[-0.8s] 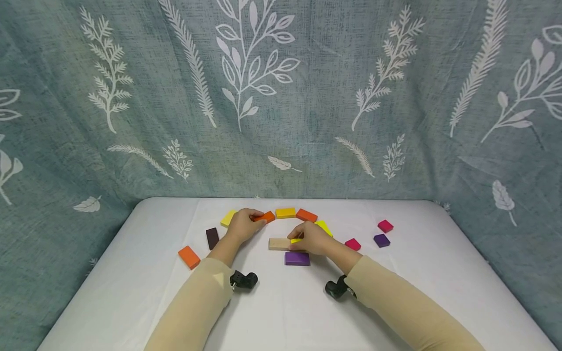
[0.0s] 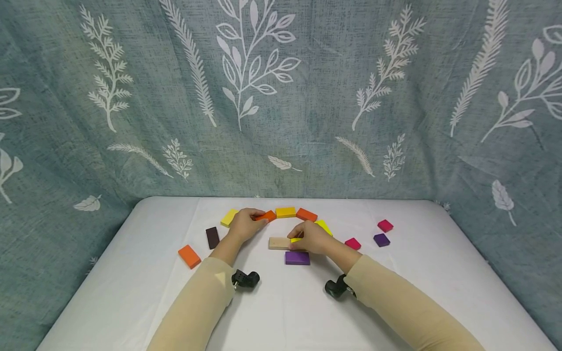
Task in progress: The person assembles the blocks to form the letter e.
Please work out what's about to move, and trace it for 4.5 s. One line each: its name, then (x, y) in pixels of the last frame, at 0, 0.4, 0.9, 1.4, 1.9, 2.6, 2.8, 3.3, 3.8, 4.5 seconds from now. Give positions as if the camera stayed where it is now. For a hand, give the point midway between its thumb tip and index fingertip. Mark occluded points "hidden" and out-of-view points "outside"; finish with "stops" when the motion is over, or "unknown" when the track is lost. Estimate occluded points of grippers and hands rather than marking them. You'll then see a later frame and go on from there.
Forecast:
pale yellow rectangular block: (228, 217) (228, 217) (228, 217) (228, 217) (228, 217) (233, 216) (232, 214) (237, 219) (244, 230) (248, 234)
left hand: (274, 215) (274, 215) (272, 216) (272, 217) (266, 212) (242, 210) (242, 211) (247, 216) (254, 225) (259, 229)
right hand: (294, 240) (294, 241) (294, 240) (294, 240) (294, 240) (294, 241) (294, 240) (294, 240) (295, 238) (330, 231)

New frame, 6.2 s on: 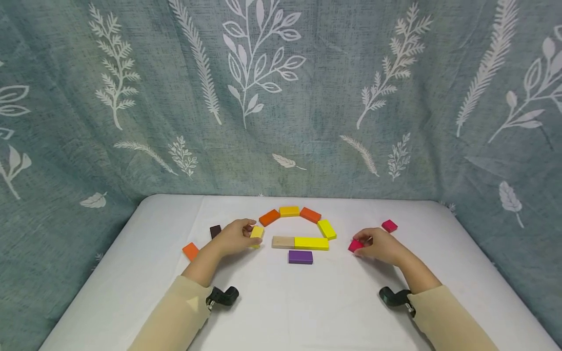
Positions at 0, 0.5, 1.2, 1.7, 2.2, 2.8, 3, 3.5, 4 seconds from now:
red square block: (356, 246) (355, 244) (308, 232) (280, 233) (268, 235) (267, 240) stops
right hand: (357, 245) (356, 243) (313, 233) (286, 232) (274, 233) (272, 238) stops

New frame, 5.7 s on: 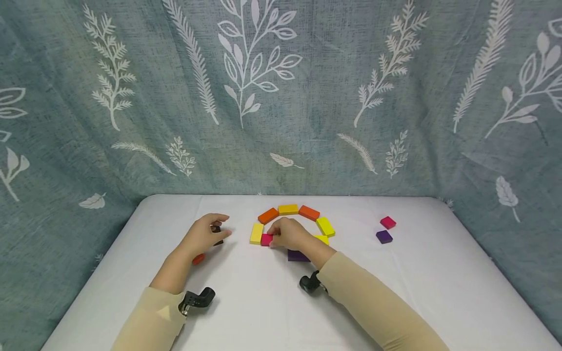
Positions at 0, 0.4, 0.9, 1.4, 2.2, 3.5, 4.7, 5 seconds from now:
dark brown rectangular block: (217, 233) (215, 232) (219, 235) (231, 246) (249, 257) (254, 255) stops
left hand: (239, 223) (230, 226) (231, 231) (243, 242) (260, 254) (262, 251) (262, 251) (253, 246)

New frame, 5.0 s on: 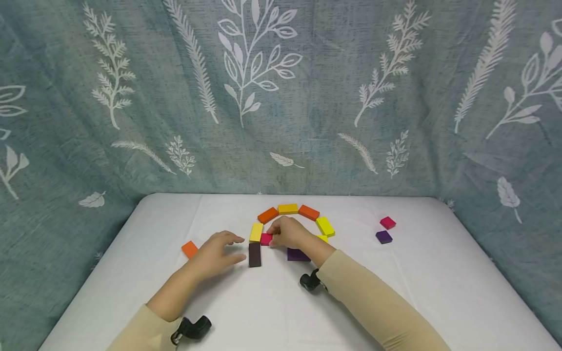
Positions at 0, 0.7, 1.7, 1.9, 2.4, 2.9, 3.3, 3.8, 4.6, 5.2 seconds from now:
orange rectangular block: (190, 250) (190, 250) (209, 262) (219, 268) (238, 279) (250, 284) (254, 284) (257, 282) (260, 279) (261, 279)
left hand: (252, 245) (208, 240) (222, 259) (231, 263) (251, 274) (261, 279) (263, 277) (265, 276) stops

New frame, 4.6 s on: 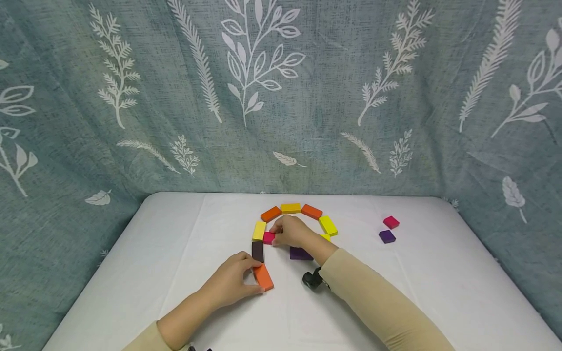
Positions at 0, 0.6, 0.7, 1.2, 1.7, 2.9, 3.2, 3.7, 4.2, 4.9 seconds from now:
purple rectangular block: (299, 253) (299, 253) (299, 253) (299, 253) (299, 253) (300, 257) (298, 267) (294, 280) (293, 284) (287, 293)
right hand: (278, 236) (278, 236) (278, 236) (277, 236) (285, 231) (307, 256) (305, 265) (302, 277) (301, 282) (295, 291)

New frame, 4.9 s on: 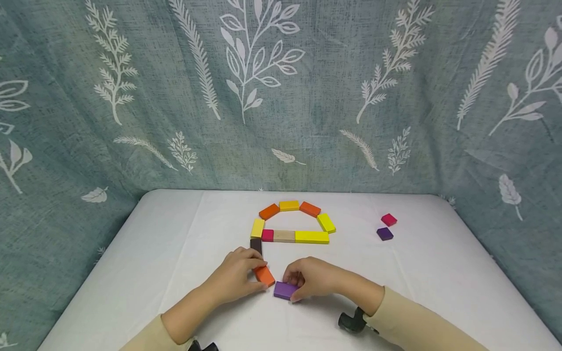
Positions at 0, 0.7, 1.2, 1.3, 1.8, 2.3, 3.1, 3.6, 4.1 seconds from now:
right hand: (294, 288) (292, 291) (292, 291) (292, 291) (293, 290) (293, 289) (354, 234) (382, 228) (385, 234)

